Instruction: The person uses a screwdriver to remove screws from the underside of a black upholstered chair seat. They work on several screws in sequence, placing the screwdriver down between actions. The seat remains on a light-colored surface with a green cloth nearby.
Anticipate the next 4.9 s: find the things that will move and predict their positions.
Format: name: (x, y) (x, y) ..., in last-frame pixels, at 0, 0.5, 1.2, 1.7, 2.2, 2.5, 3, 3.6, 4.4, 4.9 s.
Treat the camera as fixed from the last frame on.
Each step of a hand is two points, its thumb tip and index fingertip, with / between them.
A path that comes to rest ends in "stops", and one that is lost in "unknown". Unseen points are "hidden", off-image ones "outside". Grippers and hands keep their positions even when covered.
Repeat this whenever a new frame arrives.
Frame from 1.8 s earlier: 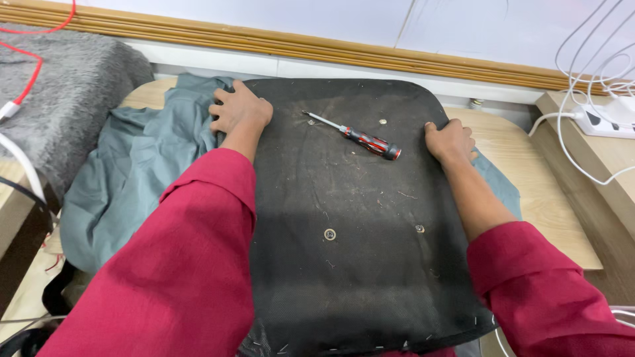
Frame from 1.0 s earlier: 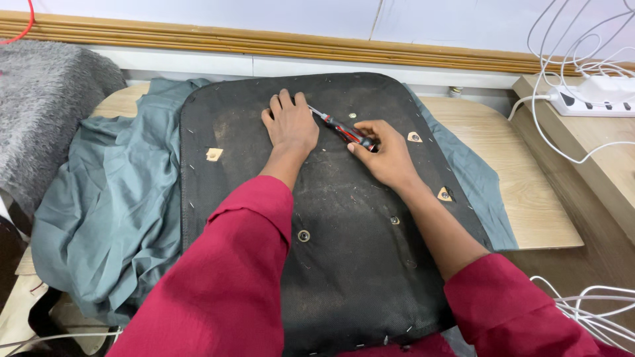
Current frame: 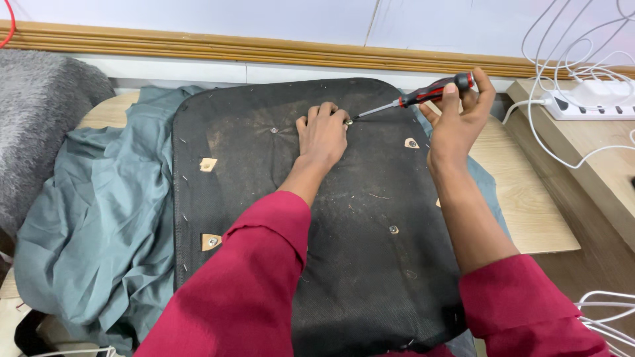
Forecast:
red and black screwdriver: (415, 97) (391, 84) (383, 80) (383, 79) (378, 73) stops
right hand: (449, 88)/(474, 69) (415, 68)/(436, 38) (403, 59)/(418, 27) (401, 62)/(416, 28) (385, 59)/(401, 18) (390, 67)/(405, 18) (371, 76)/(402, 29) (375, 76)/(405, 31) (370, 79)/(401, 25) (375, 77)/(403, 26)

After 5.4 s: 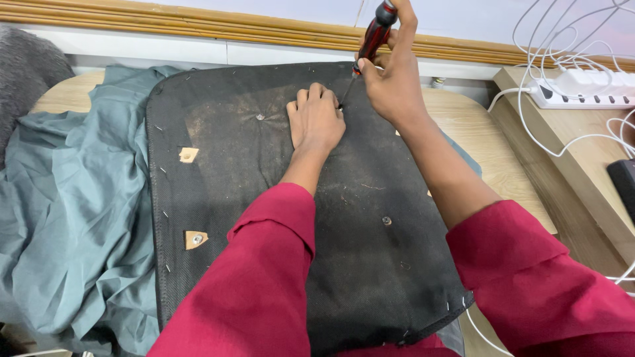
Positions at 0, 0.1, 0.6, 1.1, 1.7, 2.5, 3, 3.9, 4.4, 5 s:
red and black screwdriver: (366, 54) (367, 54) (374, 54) (374, 55) (366, 54) (361, 48) (365, 51) (372, 56) (366, 56) (378, 59)
right hand: (362, 62)/(396, 5) (360, 59)/(397, 4) (373, 63)/(411, 5) (373, 61)/(411, 8) (360, 56)/(397, 6) (359, 54)/outside (360, 55)/outside (366, 59)/(401, 14) (363, 59)/(394, 10) (376, 62)/(413, 18)

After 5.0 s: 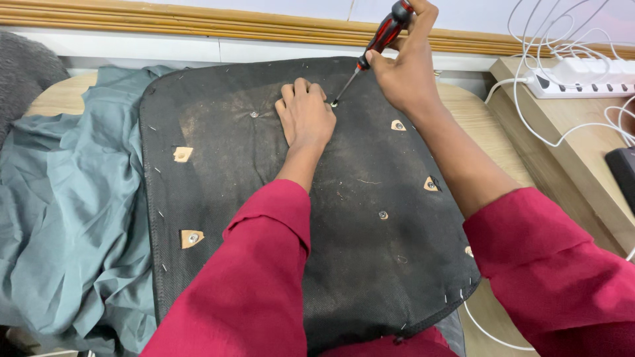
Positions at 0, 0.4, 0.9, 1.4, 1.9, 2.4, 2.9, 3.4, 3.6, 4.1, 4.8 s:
red and black screwdriver: (372, 51) (355, 44) (354, 43) (364, 45) (367, 46) (375, 48) (365, 46) (363, 45) (364, 44) (366, 45) (361, 45)
left hand: (323, 105)/(322, 97) (323, 105)/(322, 97) (324, 105)/(322, 97) (328, 104)/(317, 88) stops
right hand: (370, 54)/(406, 7) (356, 51)/(383, 0) (352, 44)/outside (357, 48)/outside (361, 47)/outside (369, 51)/outside (361, 43)/outside (357, 45)/outside (362, 47)/outside (358, 46)/outside (358, 48)/outside

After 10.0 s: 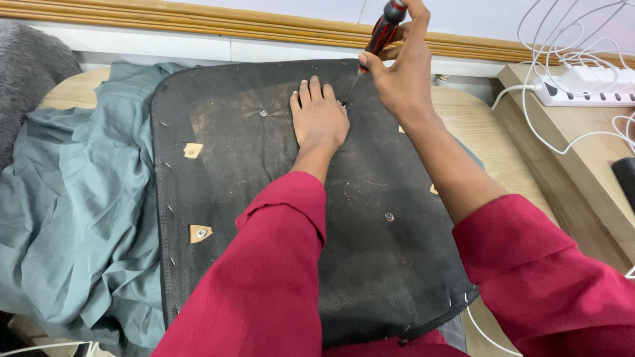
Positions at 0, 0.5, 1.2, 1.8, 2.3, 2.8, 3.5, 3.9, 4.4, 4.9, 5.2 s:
red and black screwdriver: (372, 52) (372, 51) (379, 48) (380, 54) (402, 69) (395, 96) (377, 100) (377, 99) (376, 98) (372, 112) (371, 120)
silver screw: (343, 103) (343, 103) (342, 104) (342, 105) (344, 105) (344, 105) hidden hidden (355, 91) (353, 129) (353, 129)
left hand: (338, 103)/(324, 85) (339, 104)/(324, 86) (331, 108)/(325, 86) (331, 109)/(325, 85) (336, 107)/(325, 87) (340, 105)/(330, 89) (347, 110)/(342, 104) (354, 108)/(336, 98) (349, 85)/(328, 86) (337, 99)/(334, 101) (342, 103)/(334, 98)
right hand: (367, 54)/(405, 1) (370, 61)/(410, 4) (378, 51)/outside (374, 50)/(413, 2) (407, 62)/(459, 41) (406, 98)/(437, 98) (377, 111)/(393, 104) (378, 110)/(394, 103) (378, 108)/(395, 102) (373, 124)/(390, 114) (401, 122)/(415, 116)

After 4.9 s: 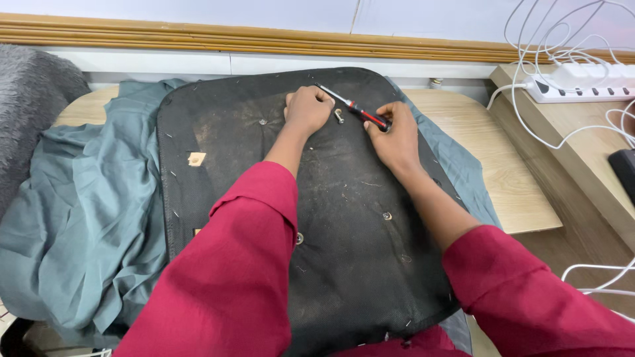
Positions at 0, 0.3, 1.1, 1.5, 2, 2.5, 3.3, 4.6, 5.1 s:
red and black screwdriver: (358, 110) (358, 117) (338, 116) stops
black upholstered chair seat: (306, 196) (306, 196) (286, 198) (282, 201) (284, 201) (277, 209) (287, 203) (308, 195) (311, 205)
left hand: (332, 102)/(330, 104) (337, 106)/(330, 101) (317, 111)/(313, 110) (317, 114)/(310, 113) (272, 84)/(249, 70) (244, 92)/(217, 85) (235, 87)/(218, 88) (204, 113)/(178, 117) (329, 79)/(318, 76)
right hand: (367, 124)/(383, 113) (394, 120)/(407, 114) (394, 121)/(398, 111) (396, 138)/(401, 147) (405, 140)/(414, 162) (392, 125)/(399, 132) (445, 149)/(466, 146) (424, 117)/(432, 128) (406, 96)/(405, 88)

